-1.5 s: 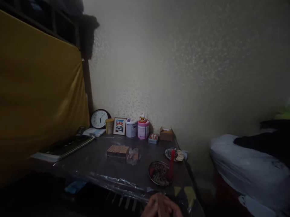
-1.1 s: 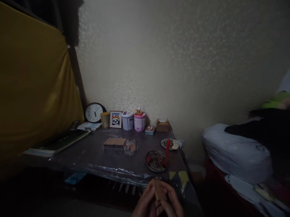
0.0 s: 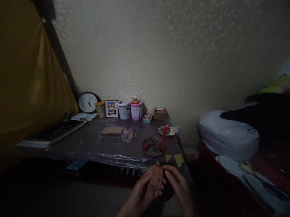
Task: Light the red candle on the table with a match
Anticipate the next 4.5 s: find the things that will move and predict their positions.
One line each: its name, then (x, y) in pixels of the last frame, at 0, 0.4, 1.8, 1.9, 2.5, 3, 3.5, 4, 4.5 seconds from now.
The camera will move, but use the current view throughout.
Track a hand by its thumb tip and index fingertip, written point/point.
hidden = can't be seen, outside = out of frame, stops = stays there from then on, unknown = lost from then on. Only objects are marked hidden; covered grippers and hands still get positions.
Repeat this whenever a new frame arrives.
brown cardboard matchbox: (157, 178) (160, 183) (158, 182) (159, 183) (158, 183) (158, 187) stops
left hand: (153, 171)/(160, 165) (156, 175)/(164, 170) (153, 196)/(161, 171) (153, 194)/(161, 171) (153, 194)/(160, 172) (154, 195)/(162, 175) (154, 195)/(162, 177) stops
right hand: (165, 170)/(162, 170) (166, 172)/(165, 177) (168, 171)/(167, 176) (168, 171)/(167, 176) (167, 173)/(164, 174) (166, 177)/(162, 179) (165, 178)/(162, 181) (165, 179)/(163, 182) (167, 178)/(165, 184)

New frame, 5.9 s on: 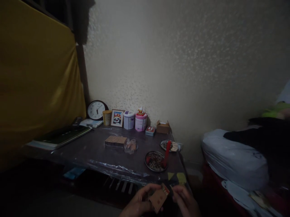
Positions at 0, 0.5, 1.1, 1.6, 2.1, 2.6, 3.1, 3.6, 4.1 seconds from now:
brown cardboard matchbox: (159, 198) (162, 201) (163, 203) (164, 204) stops
wooden matchstick: (171, 187) (177, 188) (180, 187) (177, 188) (177, 189) stops
left hand: (155, 211)/(160, 189) (159, 214)/(162, 192) (161, 216)/(163, 194) outside/(164, 194) outside/(165, 194) outside/(165, 195) outside/(166, 196) stops

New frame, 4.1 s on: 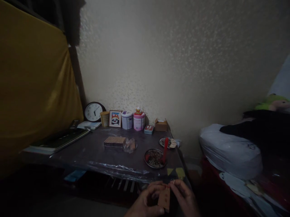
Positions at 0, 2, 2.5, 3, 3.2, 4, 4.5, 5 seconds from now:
brown cardboard matchbox: (164, 198) hidden hidden (157, 185) (158, 183) (157, 181) stops
wooden matchstick: (174, 183) hidden hidden (176, 179) (174, 179) (166, 183) (163, 180) (163, 183)

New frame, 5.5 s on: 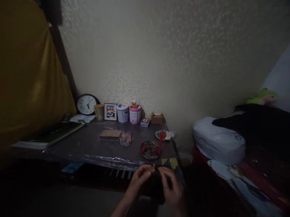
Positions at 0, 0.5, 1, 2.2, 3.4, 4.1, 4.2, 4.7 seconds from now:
brown cardboard matchbox: (151, 169) (151, 171) (152, 170) (151, 170) (152, 169) (147, 168) (143, 167) (138, 167)
wooden matchstick: (158, 171) (158, 171) (157, 171) (157, 171) (161, 167) (169, 163) (171, 162) (176, 158)
left hand: (150, 172)/(151, 168) (150, 173)/(151, 170) (150, 174)/(150, 168) (149, 173)/(150, 168) (152, 172)/(152, 169) (143, 171)/(144, 168) (140, 169)/(142, 167) (137, 167)/(139, 166)
right hand: (164, 175)/(161, 173) (162, 176)/(159, 174) (162, 176)/(159, 174) (162, 177)/(159, 175) (167, 174)/(164, 172) (173, 167)/(171, 167) (175, 165)/(173, 165) (182, 159)/(179, 158)

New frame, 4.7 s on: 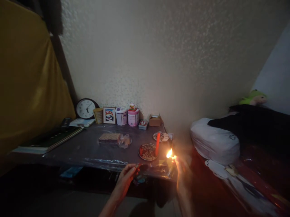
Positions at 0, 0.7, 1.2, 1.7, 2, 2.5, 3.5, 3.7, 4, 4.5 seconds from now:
wooden matchstick: (172, 157) (169, 152) (167, 143) (165, 135) (164, 133) (163, 132) (163, 132) (163, 132) (163, 132) (166, 132)
right hand: (177, 158)/(175, 157) (174, 155)/(173, 154) (173, 146)/(173, 146) (170, 136)/(170, 137) (168, 135)/(168, 136) (167, 134)/(167, 135) (167, 133)/(166, 134) (166, 133)/(166, 134) (167, 133)/(167, 134) (170, 134)/(171, 134)

